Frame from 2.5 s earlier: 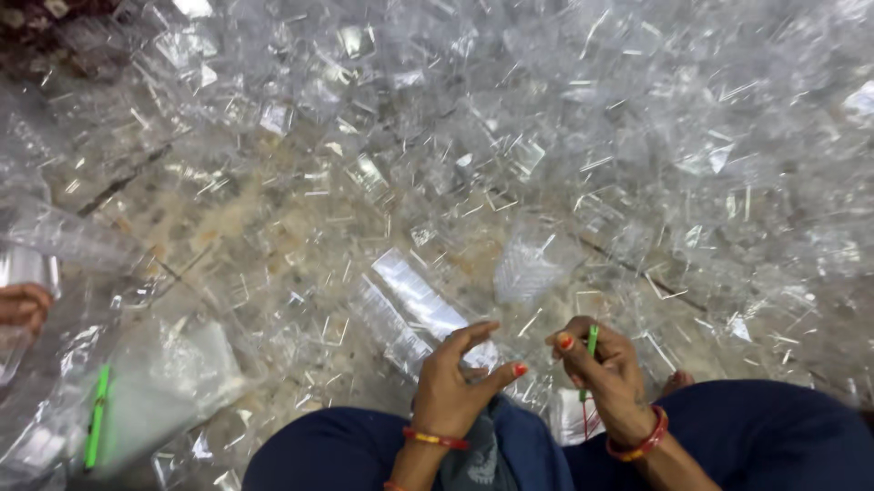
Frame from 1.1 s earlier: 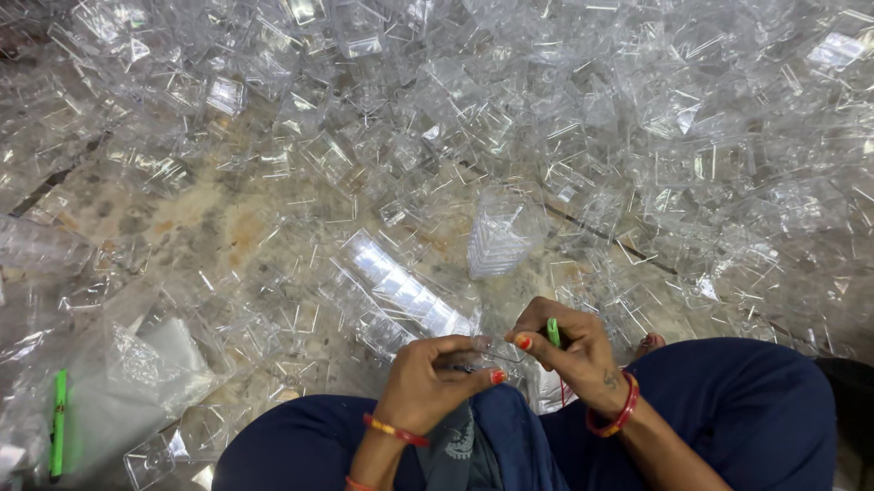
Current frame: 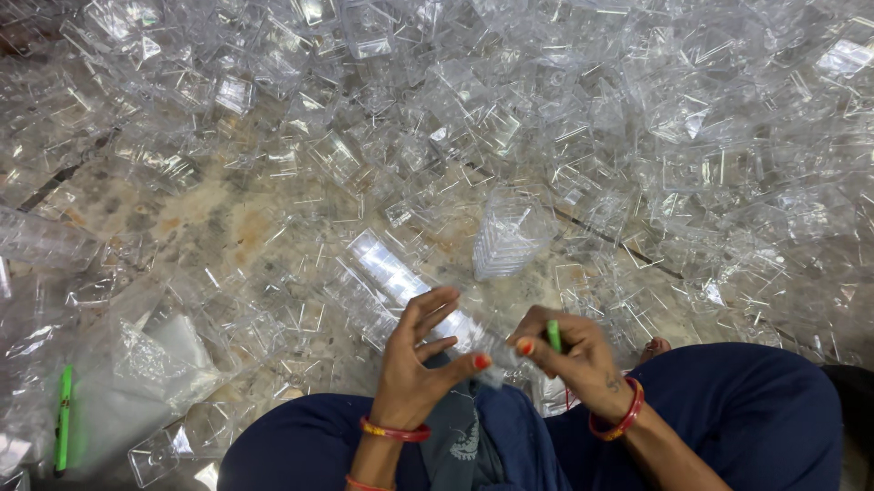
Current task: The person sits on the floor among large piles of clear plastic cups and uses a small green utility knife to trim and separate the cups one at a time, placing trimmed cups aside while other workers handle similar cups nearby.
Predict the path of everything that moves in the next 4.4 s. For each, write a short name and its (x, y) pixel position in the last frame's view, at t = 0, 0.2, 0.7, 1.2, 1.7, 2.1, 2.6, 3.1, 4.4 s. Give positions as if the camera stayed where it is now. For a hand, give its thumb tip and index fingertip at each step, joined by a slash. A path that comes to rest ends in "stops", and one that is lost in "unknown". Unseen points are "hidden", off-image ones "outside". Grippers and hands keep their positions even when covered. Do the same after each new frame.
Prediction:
green utility knife: (553, 336) (527, 338) (500, 373) (503, 367) (503, 372) (506, 369) (504, 352) (511, 352) hidden
clear plastic cup: (481, 348) (480, 341) (459, 343) (458, 339) (459, 344) (461, 345) (459, 339) (467, 343) (470, 359)
left hand: (490, 362)/(456, 296) (485, 359)/(461, 291) (476, 339)/(432, 277) (476, 338)/(433, 279) (488, 346)/(448, 277) (483, 340)/(445, 275) (440, 310)/(441, 269) (439, 313)/(454, 276) (453, 325)/(473, 301)
right hand: (520, 346)/(513, 350) (518, 341)/(499, 332) (479, 375)/(476, 386) (473, 374)/(494, 386) (476, 386)/(503, 386) (477, 383)/(511, 387) (506, 361)/(496, 347) (510, 355)/(502, 350) (491, 377)/(487, 371)

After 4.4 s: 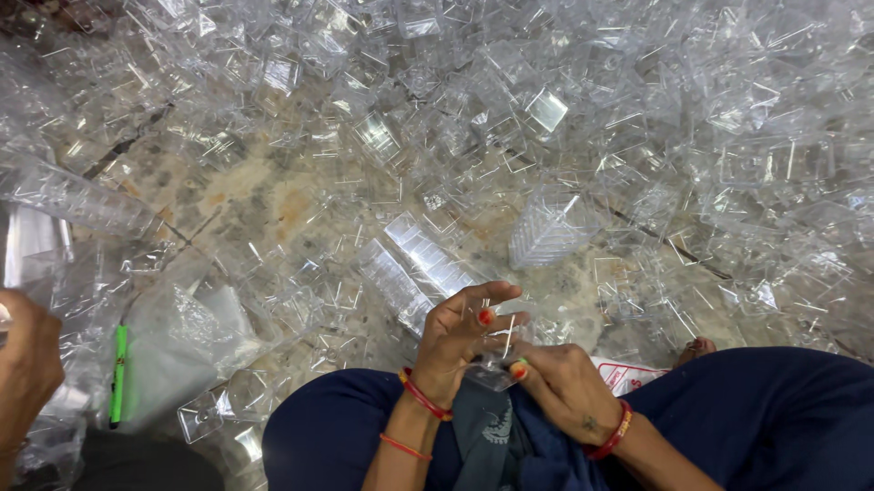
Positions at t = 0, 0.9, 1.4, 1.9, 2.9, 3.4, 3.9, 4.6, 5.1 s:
green utility knife: hidden hidden hidden (539, 359) (542, 353) (529, 343) (529, 334) (519, 343) (517, 342)
clear plastic cup: (498, 346) (508, 347) (504, 352) (486, 327) (467, 311) (470, 313) (470, 317) (481, 344) (487, 337)
left hand: (484, 312)/(505, 289) (492, 310)/(515, 286) (497, 312)/(516, 288) (491, 299)/(485, 273) (463, 283)/(446, 275) (469, 288)/(448, 278) (451, 287)/(447, 269) (442, 302)/(461, 285) (448, 293)/(475, 281)
right hand: (518, 366)/(514, 361) (529, 356)/(520, 351) (519, 365)/(525, 385) (499, 375)/(506, 339) (491, 358)/(506, 333) (488, 349)/(490, 336) (540, 344)/(516, 323) (529, 343)/(504, 323) (526, 353)/(515, 336)

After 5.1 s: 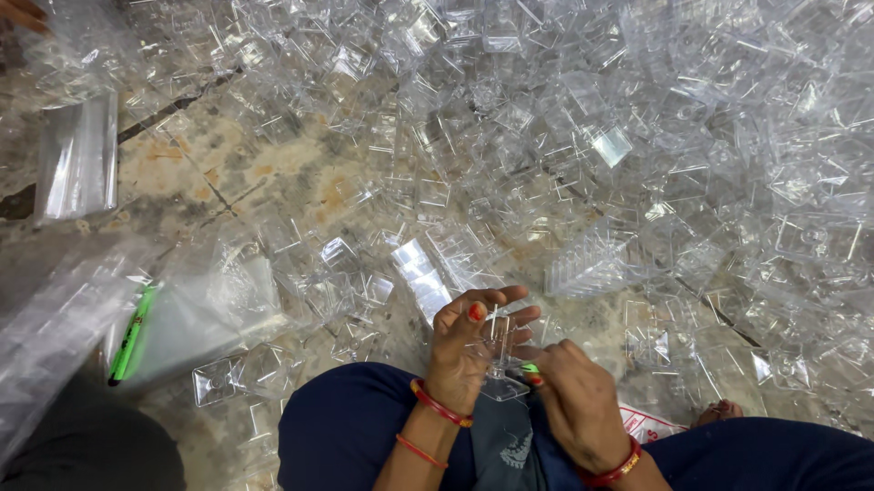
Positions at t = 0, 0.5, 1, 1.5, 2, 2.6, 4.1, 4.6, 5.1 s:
green utility knife: (530, 368) (566, 384) (568, 365) (548, 369) (567, 351) (529, 345) (724, 276) (623, 250) (523, 224)
stack of clear plastic cups: (593, 263) (593, 263) (593, 263) (593, 263) (593, 263) (593, 263) (625, 270) (691, 274) (524, 353)
clear plastic cup: (503, 357) (502, 348) (494, 344) (483, 354) (486, 352) (480, 343) hidden hidden hidden
left hand: (475, 306)/(500, 299) (488, 301)/(494, 305) (516, 342)/(492, 312) (471, 351)/(470, 333) (434, 310)/(451, 334) (491, 341)/(468, 359) (594, 303)/(574, 234) (636, 324)/(613, 253) (572, 389)/(559, 322)
right hand: (537, 380)/(530, 362) (528, 395)/(541, 366) (534, 362)/(532, 361) (525, 357)/(518, 352) (555, 327)/(532, 333) (502, 380)/(509, 314) (652, 276)/(677, 203) (736, 273)/(763, 185) (498, 223)/(484, 206)

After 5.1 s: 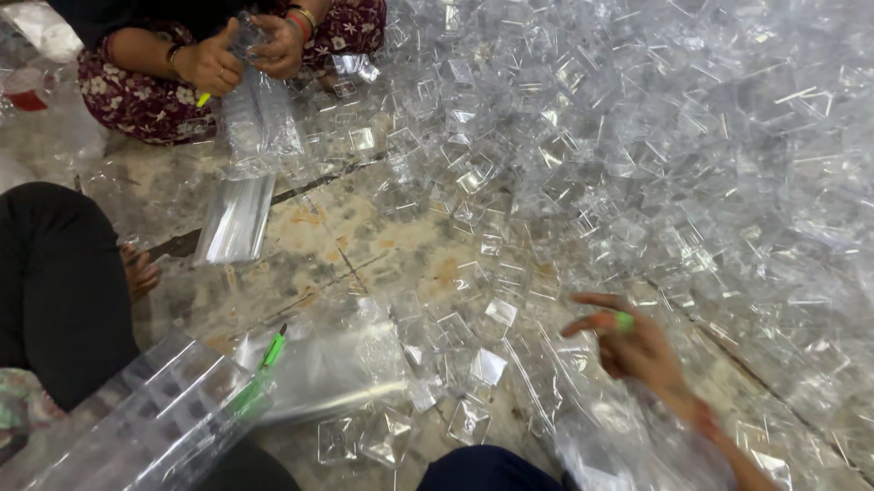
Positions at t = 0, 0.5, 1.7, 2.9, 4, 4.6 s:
green utility knife: (623, 323) (591, 283) outside outside outside outside
stack of clear plastic cups: (621, 457) hidden outside outside outside outside
clear plastic cup: hidden (559, 276) outside outside outside outside
left hand: outside/(658, 429) outside/(641, 443) outside/(596, 472) outside outside outside
right hand: (603, 321)/(578, 299) (560, 285)/(556, 280) outside outside outside outside

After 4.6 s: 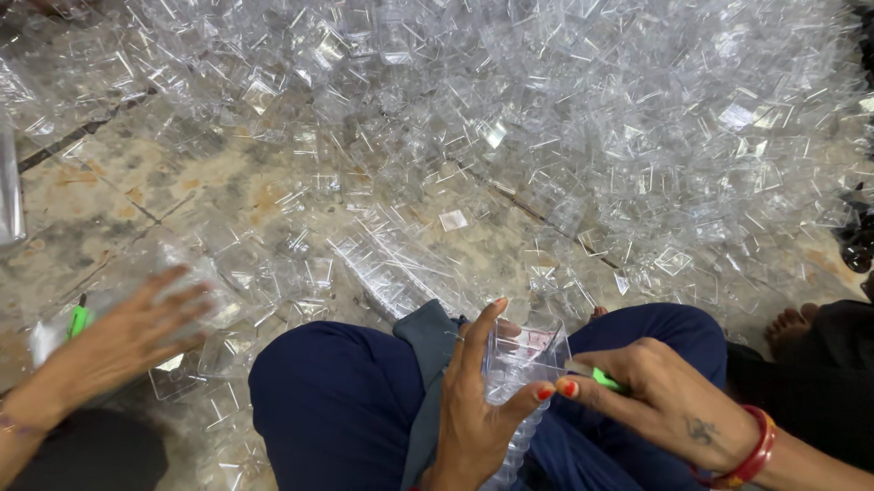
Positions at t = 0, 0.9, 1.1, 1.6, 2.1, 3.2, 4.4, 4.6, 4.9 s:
green utility knife: (605, 379) (526, 292) (520, 291) (523, 301) (509, 294) (491, 307) (487, 316) (489, 318) (506, 278)
stack of clear plastic cups: (519, 396) (480, 391) (474, 392) (470, 400) (461, 408) (456, 420) (452, 401) (456, 388) (459, 377)
left hand: (552, 387)/(497, 300) (457, 325)/(463, 300) (431, 404)/(426, 365) outside/(445, 440) (386, 427)/(402, 424) (405, 436)/(421, 430) (419, 336)/(427, 331) (467, 347)/(446, 304) (467, 348)/(450, 312)
right hand: (567, 390)/(588, 386) (498, 300)/(499, 300) (494, 294)/(493, 298) (495, 293)/(485, 294) (480, 295)/(473, 299) (466, 312)/(453, 315) (459, 325)/(446, 327) (463, 326)/(450, 328) (478, 277)/(474, 274)

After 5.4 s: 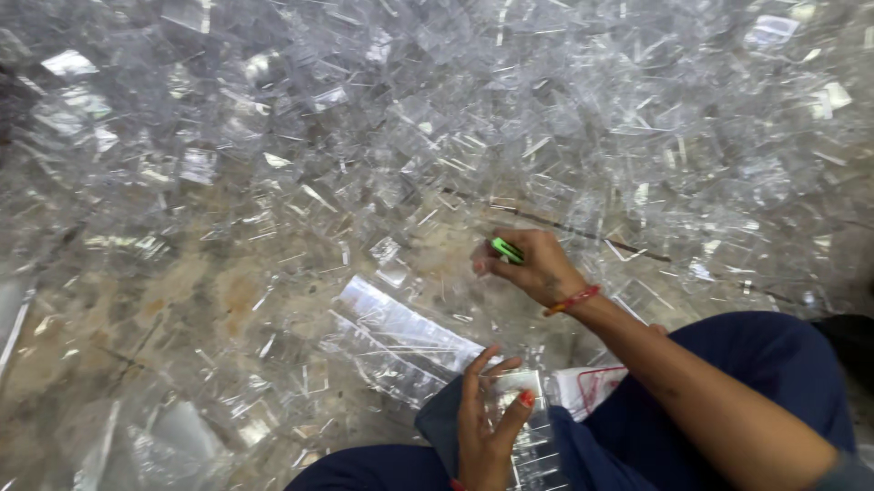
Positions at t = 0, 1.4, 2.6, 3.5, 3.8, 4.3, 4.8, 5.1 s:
green utility knife: (507, 251) (557, 336) (596, 350) (575, 296) (512, 309) (537, 329) stops
stack of clear plastic cups: (524, 430) (555, 434) (550, 453) (533, 475) (525, 475) outside outside outside
clear plastic cup: (474, 262) (557, 378) (554, 400) hidden hidden hidden hidden hidden
left hand: (528, 398)/(494, 348) (580, 439)/(510, 334) (570, 448)/(497, 341) (520, 414)/(474, 340) (505, 402)/(465, 340) outside/(301, 439) outside outside
right hand: (485, 268)/(484, 260) (562, 394)/(575, 351) (599, 409)/(582, 344) (563, 307)/(547, 292) (502, 327)/(502, 287) outside outside outside

